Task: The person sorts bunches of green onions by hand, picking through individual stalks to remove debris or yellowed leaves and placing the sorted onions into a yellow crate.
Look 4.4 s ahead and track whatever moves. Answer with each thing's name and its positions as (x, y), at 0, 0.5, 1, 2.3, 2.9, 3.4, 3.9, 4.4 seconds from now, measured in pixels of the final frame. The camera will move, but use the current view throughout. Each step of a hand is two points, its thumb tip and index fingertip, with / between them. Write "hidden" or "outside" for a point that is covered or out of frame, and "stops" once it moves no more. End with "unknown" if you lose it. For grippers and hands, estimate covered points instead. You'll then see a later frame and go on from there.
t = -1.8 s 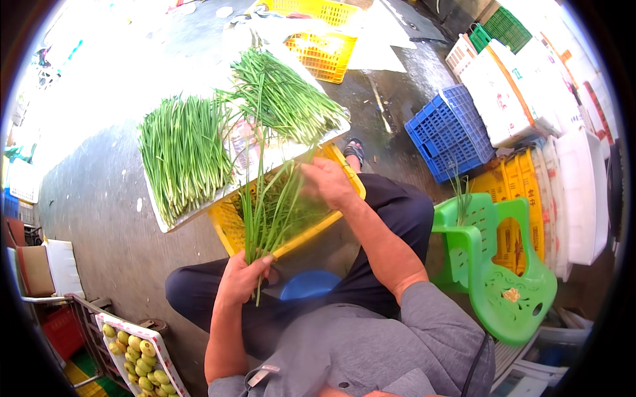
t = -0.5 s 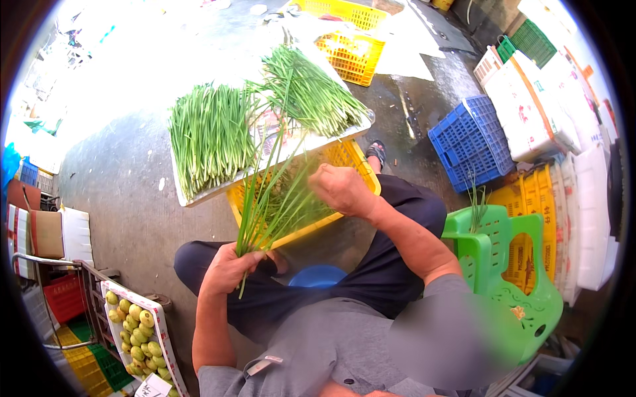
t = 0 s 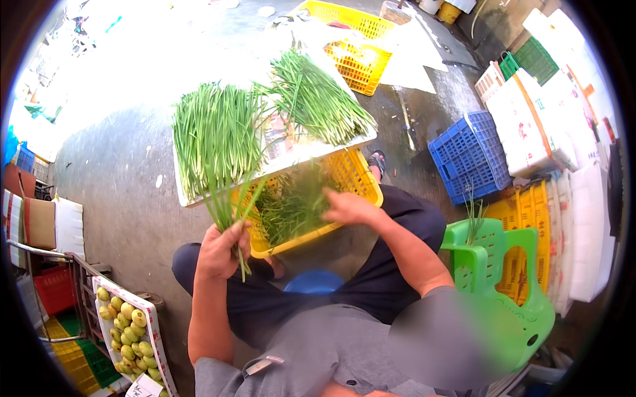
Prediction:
bunch of green onions: (227, 206) (214, 170) (196, 170) (211, 170) (255, 177) (271, 184) stops
single green onion stalk: hidden hidden hidden (322, 106) (304, 165) (295, 181) (300, 183) (303, 181)
left hand: (238, 224)/(248, 226) (225, 171)/(236, 171) (213, 179)/(223, 178) (226, 175)/(237, 175) (274, 187)/(276, 189) (290, 202)/(291, 201) stops
right hand: (329, 209)/(328, 194) (309, 144)/(316, 146) (301, 110)/(308, 114) (338, 131)/(346, 134) (305, 209)/(306, 211) (298, 214)/(298, 217) (298, 195)/(295, 199) (303, 192)/(303, 195)

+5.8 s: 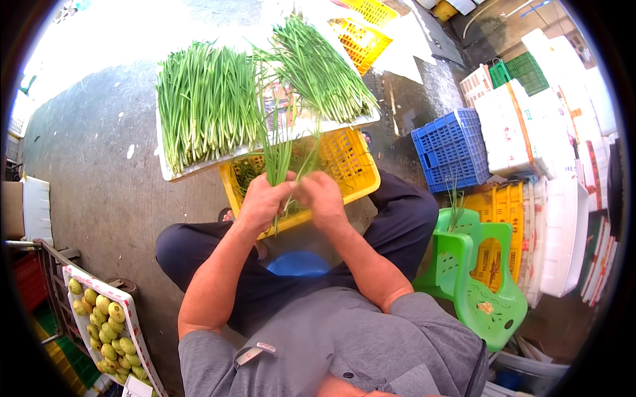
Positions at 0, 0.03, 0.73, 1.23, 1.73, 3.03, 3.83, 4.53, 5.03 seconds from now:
bunch of green onions: (276, 162) (276, 162) (279, 162) (275, 169) (272, 172) (272, 168) (271, 168) (265, 166) (263, 164)
single green onion stalk: (308, 157) (308, 157) (310, 156) (307, 163) (309, 173) (308, 167) (306, 177) stops
left hand: (294, 182)/(293, 179) (294, 183)/(294, 179) (296, 186)/(294, 181) (292, 194)/(290, 189) (284, 201)/(283, 195) (282, 198)/(282, 193) (281, 199)/(282, 194) (277, 192)/(277, 187) (274, 190)/(275, 185)
right hand: (304, 179)/(303, 181) (304, 178)/(304, 181) (315, 174)/(313, 178) (307, 176)/(308, 176) (346, 151)/(346, 153) (331, 160)/(334, 144) (329, 165)/(331, 162) (358, 165)/(360, 162) (338, 170)/(337, 161)

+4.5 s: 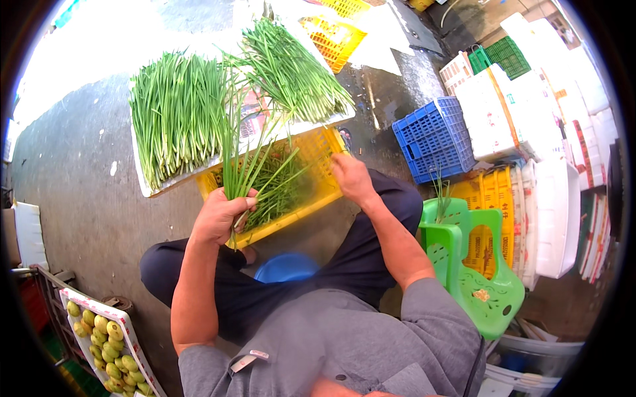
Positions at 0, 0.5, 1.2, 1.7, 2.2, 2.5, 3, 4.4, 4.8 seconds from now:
bunch of green onions: (238, 175) (237, 173) (232, 172) (202, 158) (201, 156) (208, 157) (229, 160) (230, 162) (238, 167)
single green onion stalk: hidden hidden hidden hidden (289, 95) (273, 132) (255, 157) (251, 166) (255, 166)
left hand: (252, 199)/(253, 194) (250, 198)/(251, 193) (246, 196)/(248, 191) (221, 180)/(227, 169) (220, 174)/(224, 162) (236, 173)/(236, 170) (256, 177)/(256, 176) (254, 184)/(251, 179) (252, 191)/(252, 186)
right hand: (335, 164)/(336, 160) (314, 171)/(312, 162) (310, 167)/(310, 163) (298, 122)/(304, 120) (298, 128)/(303, 131) (279, 170)/(281, 175) (264, 197)/(265, 202) (316, 203)/(313, 203) (277, 187)/(277, 180)

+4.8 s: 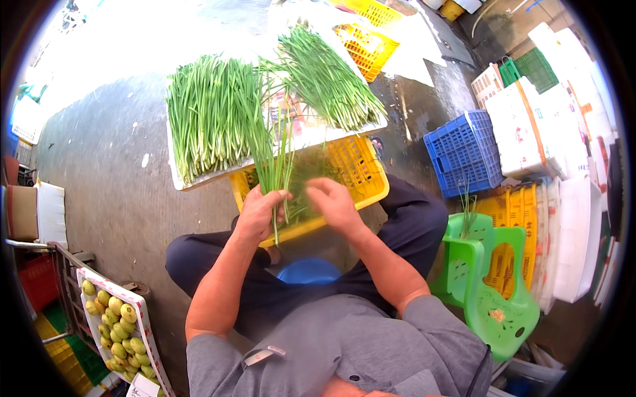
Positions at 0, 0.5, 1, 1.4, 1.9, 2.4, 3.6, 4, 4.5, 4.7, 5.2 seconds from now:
bunch of green onions: (272, 169) (279, 174) (284, 177) (280, 175) (282, 178) (283, 178) (271, 204) (270, 206) (272, 203) (268, 206) (265, 204)
left hand: (284, 192)/(285, 188) (290, 198)/(291, 194) (295, 200)/(297, 195) (290, 198)/(292, 194) (295, 202)/(298, 196) (296, 195)/(300, 194) (280, 233)/(283, 235) (275, 235)/(281, 239) (275, 235)/(278, 240) (270, 235)/(273, 239) (270, 234)/(274, 238)
right hand: (309, 191)/(309, 184) (306, 176)/(309, 180) (327, 172)/(327, 172) (314, 207)/(318, 203) (313, 196)/(314, 201) (294, 218)/(296, 225) (305, 162)/(303, 170) (300, 164)/(303, 170) (324, 173)/(321, 176) (341, 155)/(338, 159) (336, 175)/(336, 174)

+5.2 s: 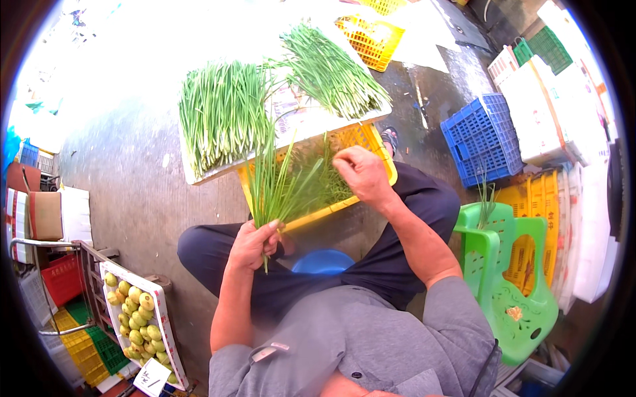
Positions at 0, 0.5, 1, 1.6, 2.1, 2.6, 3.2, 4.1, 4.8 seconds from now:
bunch of green onions: (271, 194) (279, 193) (228, 173) (243, 160) (253, 163) (255, 161) (268, 157) (252, 160) (283, 170)
single green onion stalk: hidden hidden hidden (321, 147) (328, 142) (323, 139) (282, 164) hidden hidden
left hand: (275, 222)/(281, 226) (283, 223)/(286, 228) (250, 195)/(260, 189) (268, 182)/(269, 183) (278, 181)/(278, 183) (283, 181)/(283, 181) (292, 177)/(291, 178) (274, 175)/(279, 177) (297, 201)/(301, 203)
right hand: (338, 163)/(339, 162) (317, 181)/(317, 179) (333, 164)/(335, 159) (321, 173)/(326, 183) (336, 179)/(338, 175) (330, 163)/(328, 167) (309, 209)/(313, 205) (325, 200)/(327, 198) (334, 153)/(327, 151)

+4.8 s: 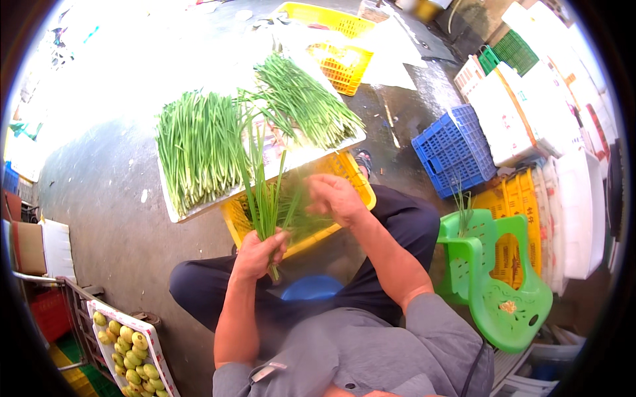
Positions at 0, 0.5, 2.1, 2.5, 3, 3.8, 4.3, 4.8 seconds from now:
bunch of green onions: (264, 205) (270, 207) (198, 204) (190, 210) (195, 207) (226, 203) (250, 202) (268, 204)
single green onion stalk: hidden hidden (274, 118) (284, 128) (300, 147) (292, 161) (277, 202) (300, 207)
left hand: (282, 235)/(285, 236) (285, 237)/(288, 241) (225, 225)/(230, 222) (220, 225)/(225, 223) (223, 222)/(228, 218) (253, 219)/(255, 218) (275, 218)/(278, 217) (287, 230)/(288, 231)
right hand: (313, 185)/(306, 183) (326, 172)/(323, 177) (305, 143)/(300, 140) (307, 160)/(311, 158) (318, 182)/(322, 179) (303, 192)/(305, 197) (290, 252)/(290, 254) (320, 174)/(318, 181)

